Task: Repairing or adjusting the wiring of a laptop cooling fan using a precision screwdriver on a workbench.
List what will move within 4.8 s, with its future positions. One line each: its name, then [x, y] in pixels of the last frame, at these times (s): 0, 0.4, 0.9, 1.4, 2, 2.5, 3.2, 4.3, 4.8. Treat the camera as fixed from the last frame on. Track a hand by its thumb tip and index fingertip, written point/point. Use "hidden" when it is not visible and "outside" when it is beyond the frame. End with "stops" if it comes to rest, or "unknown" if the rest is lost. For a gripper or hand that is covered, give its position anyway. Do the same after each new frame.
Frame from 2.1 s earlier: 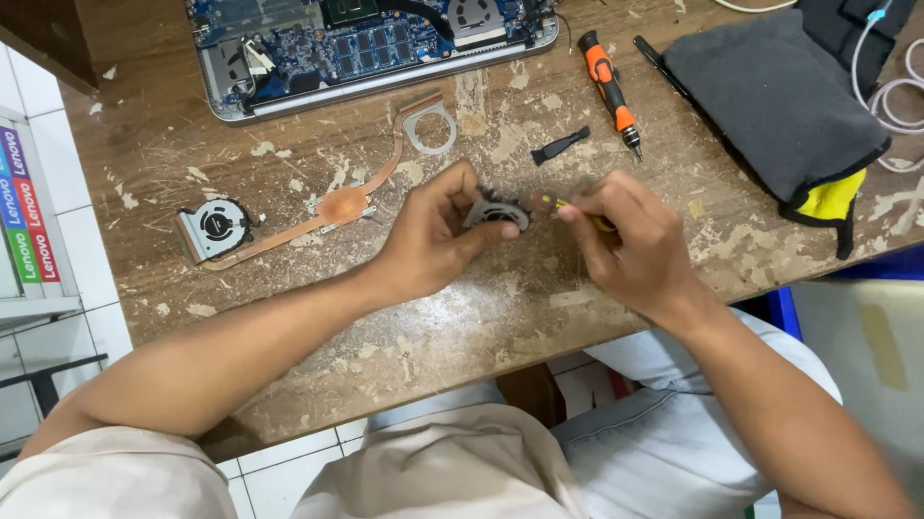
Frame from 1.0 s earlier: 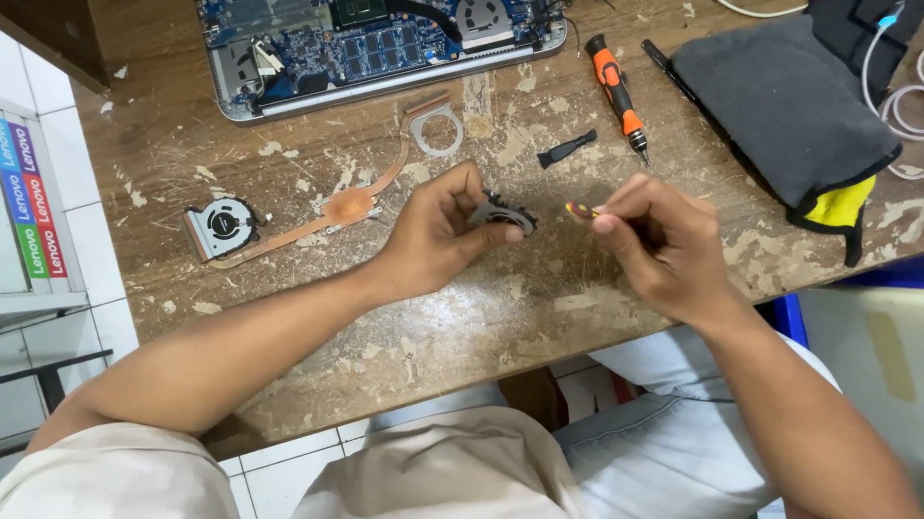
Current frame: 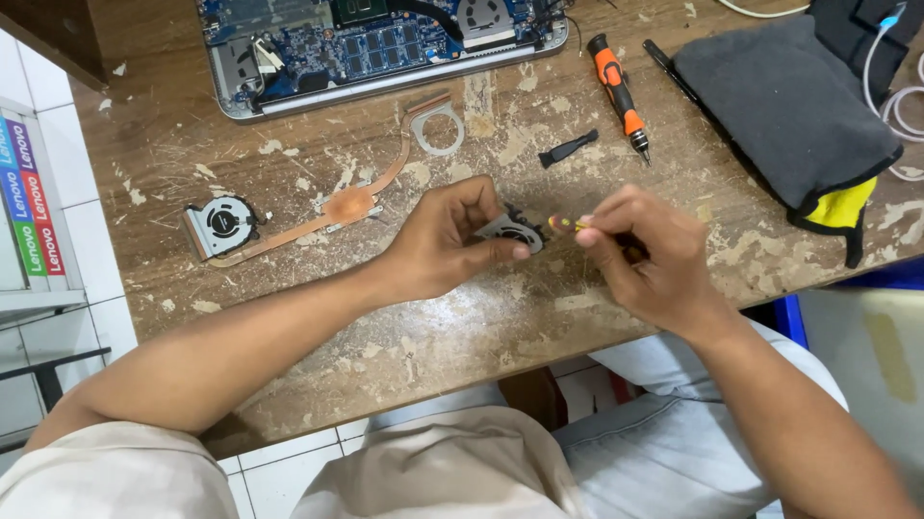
small silver and black laptop fan: [511, 234] [511, 230] [507, 231] [513, 251] [518, 256] [519, 258] [517, 247] [501, 219] [512, 246]
small yellow-handled brush: [589, 229] [589, 224] [576, 241] [571, 242] [593, 220] [581, 244] [597, 211] [557, 259] [584, 226]
left hand: [528, 256]/[506, 238] [526, 252]/[504, 235] [520, 249]/[502, 232] [524, 273]/[509, 249] [529, 275]/[511, 256] [529, 281]/[514, 259] [527, 269]/[513, 248] [516, 232]/[497, 228] [521, 267]/[514, 245]
right hand: [577, 230]/[587, 237] [579, 224]/[590, 231] [569, 238]/[576, 240] [565, 240]/[570, 243] [582, 219]/[588, 227] [572, 239]/[577, 246] [584, 208]/[596, 216] [549, 260]/[558, 267] [583, 227]/[589, 231]

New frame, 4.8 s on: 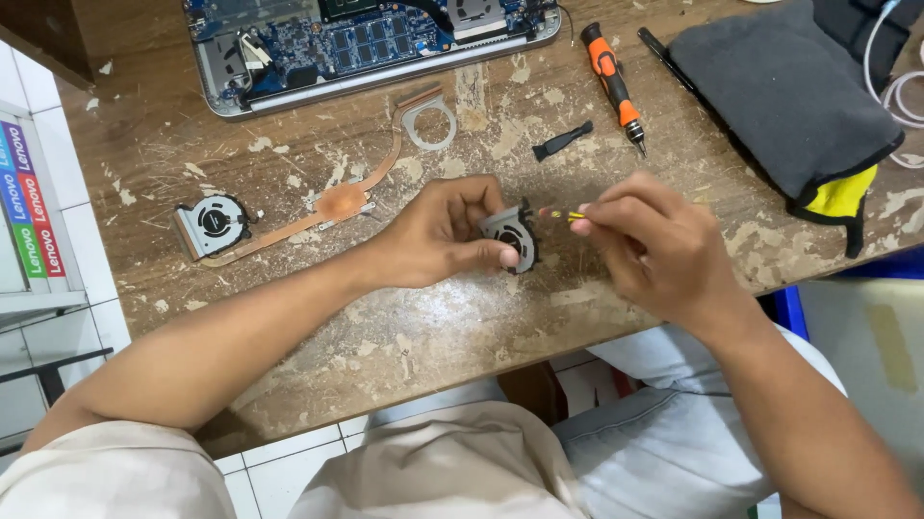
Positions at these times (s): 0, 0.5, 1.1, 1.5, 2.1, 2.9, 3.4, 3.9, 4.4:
small silver and black laptop fan: [510, 238] [512, 256] [515, 252] [517, 246] [517, 234] [518, 242] [509, 217] stops
small yellow-handled brush: [582, 216] [596, 213] [573, 236] [578, 230] [577, 217] [575, 233] [577, 216] [581, 198] [601, 185]
left hand: [519, 259]/[512, 237] [518, 280]/[520, 253] [526, 278]/[526, 251] [525, 273]/[529, 247] [527, 261]/[526, 241] [523, 259]/[519, 245] [518, 237]/[511, 217] stops
right hand: [581, 218]/[587, 222] [587, 217]/[589, 218] [568, 233]/[576, 237] [573, 226]/[581, 230] [568, 212]/[582, 217] [564, 222]/[576, 229] [567, 216]/[574, 222] [581, 202]/[590, 213] [584, 189]/[598, 196]

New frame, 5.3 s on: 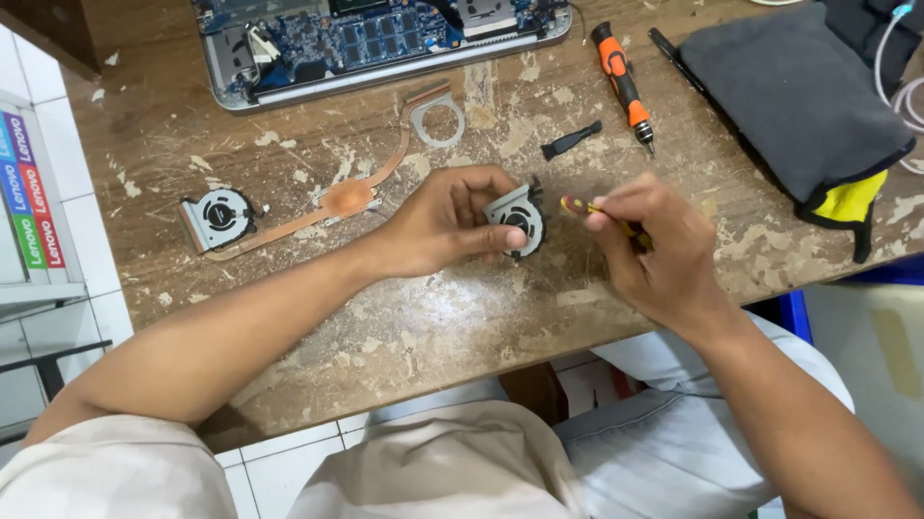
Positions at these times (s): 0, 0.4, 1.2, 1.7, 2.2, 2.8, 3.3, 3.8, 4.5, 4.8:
small silver and black laptop fan: [517, 221] [516, 223] [514, 214] [517, 217] [519, 217] [522, 222] [527, 242] [530, 241] [514, 244] [520, 245]
small yellow-handled brush: [605, 216] [602, 203] [608, 192] [610, 191] [600, 203] [580, 215] [586, 227] [577, 227] [564, 236] [566, 234]
left hand: [524, 236]/[532, 213] [525, 237]/[531, 214] [523, 234]/[526, 210] [523, 235]/[527, 213] [519, 231]/[529, 208] [516, 236]/[535, 210] [526, 246]/[556, 214] [529, 252]/[556, 224] stops
right hand: [591, 216]/[600, 215] [589, 203]/[598, 207] [593, 193]/[603, 199] [594, 194]/[604, 199] [591, 209]/[605, 212] [583, 219]/[589, 219] [570, 230]/[567, 243] [566, 228]/[575, 231] [539, 234]/[531, 241] [547, 231]/[537, 240]

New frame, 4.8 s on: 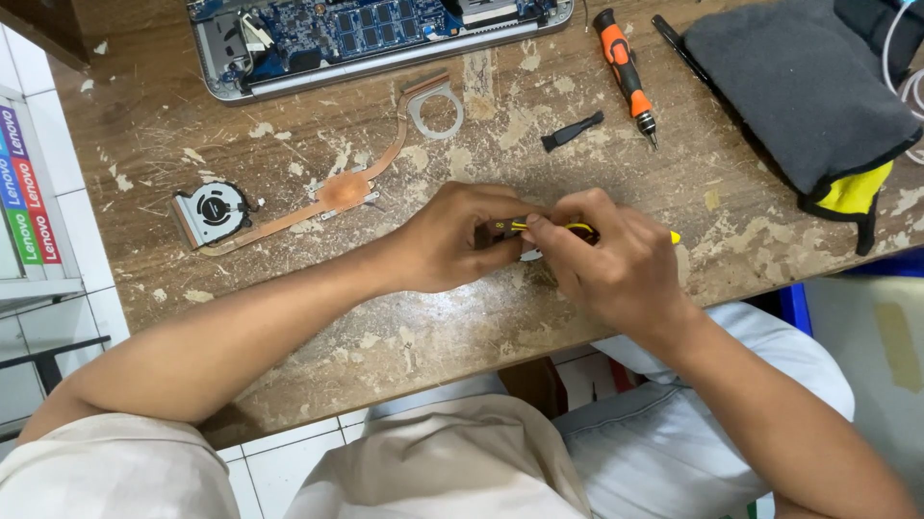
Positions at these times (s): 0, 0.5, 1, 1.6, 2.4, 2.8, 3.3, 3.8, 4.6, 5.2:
small silver and black laptop fan: [520, 238] [527, 242] [528, 223] [522, 200] [523, 188] [524, 194] [535, 216] [539, 212] [537, 195] [537, 207]
small yellow-handled brush: [566, 226] [577, 224] [571, 214] [592, 191] [571, 212] [582, 201] [571, 207] [560, 216] [590, 221] [592, 209]
left hand: [523, 242]/[555, 215] [524, 242]/[551, 224] [519, 224]/[542, 208] [509, 196]/[531, 179] [502, 194]/[525, 167] [504, 199]/[528, 175] [509, 233]/[543, 196] [497, 236]/[548, 190] [511, 197]/[542, 175] [512, 206]/[541, 187]
right hand: [547, 223]/[537, 233] [554, 219]/[549, 235] [570, 212]/[567, 225] [600, 193]/[604, 200] [580, 213]/[581, 222] [590, 208]/[596, 213] [576, 211]/[580, 222] [566, 219]/[566, 227] [566, 222]/[575, 234] [583, 213]/[587, 225]

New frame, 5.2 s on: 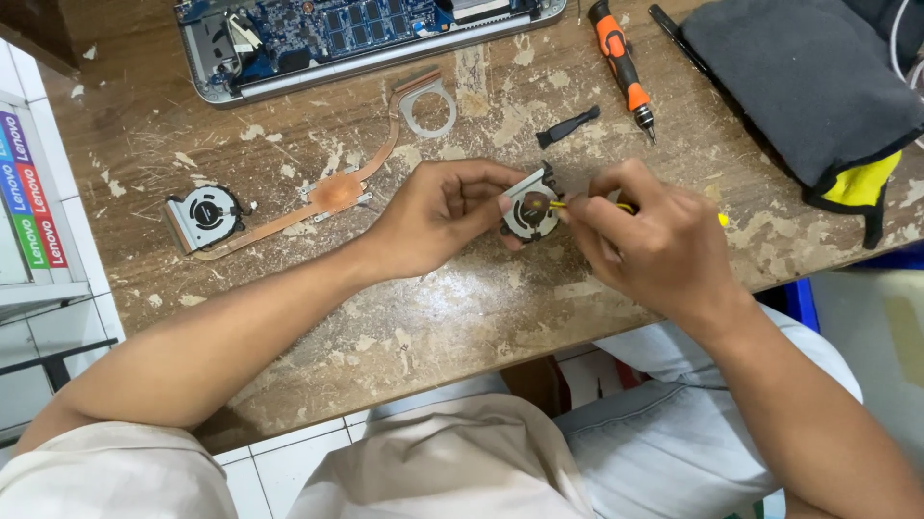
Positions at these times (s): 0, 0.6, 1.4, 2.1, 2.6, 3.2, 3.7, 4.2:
small silver and black laptop fan: [531, 206] [530, 200] [530, 205] [527, 191] [523, 183] [525, 190] [529, 205] [530, 208]
small yellow-handled brush: [589, 206] [590, 220] [602, 216] [597, 213] [597, 206] [594, 188] [616, 175] [601, 186]
left hand: [505, 206]/[536, 186] [505, 203]/[535, 181] [505, 202]/[534, 180] [499, 191]/[527, 168] [501, 184]/[524, 168] [501, 192]/[523, 172] [505, 201]/[523, 185] [509, 205]/[527, 190]
right hand: [580, 211]/[584, 223] [567, 227]/[576, 237] [576, 214]/[576, 227] [584, 212]/[585, 225] [582, 207]/[599, 210] [587, 194]/[607, 198] [607, 180]/[628, 184] [596, 195]/[612, 194]

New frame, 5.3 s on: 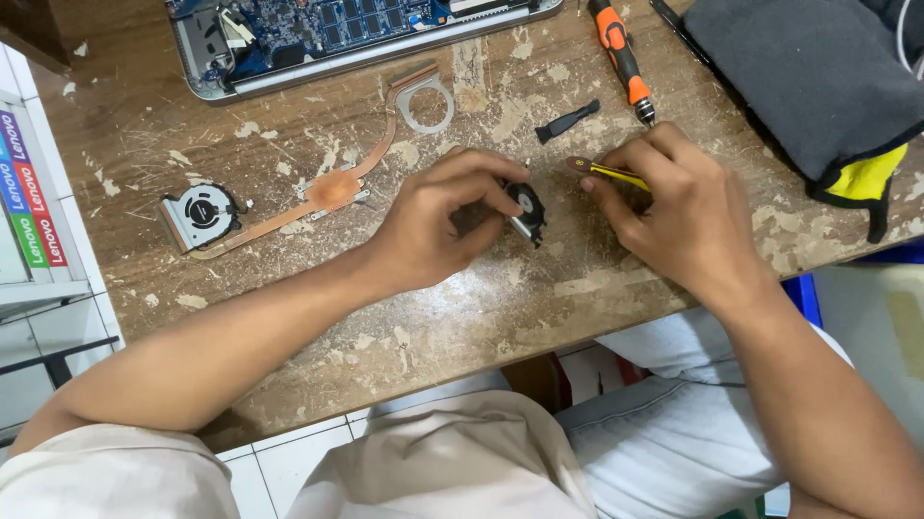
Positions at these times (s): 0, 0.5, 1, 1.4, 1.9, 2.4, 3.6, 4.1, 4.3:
small yellow-handled brush: [615, 173] [614, 169] [570, 196] [541, 211] [585, 195] [577, 204] [581, 210] [581, 218] [563, 205]
left hand: [499, 215]/[515, 217] [518, 243]/[524, 175] [523, 258]/[521, 170] [521, 255]/[520, 170] [521, 254]/[522, 176] [522, 261]/[525, 183] stops
right hand: [588, 182]/[607, 165] [616, 186]/[620, 163] [584, 211]/[580, 205] [561, 221]/[555, 221] [604, 208]/[598, 208] [587, 218]/[581, 215] [595, 224]/[590, 227] [601, 227]/[598, 225] [586, 214]/[581, 216]

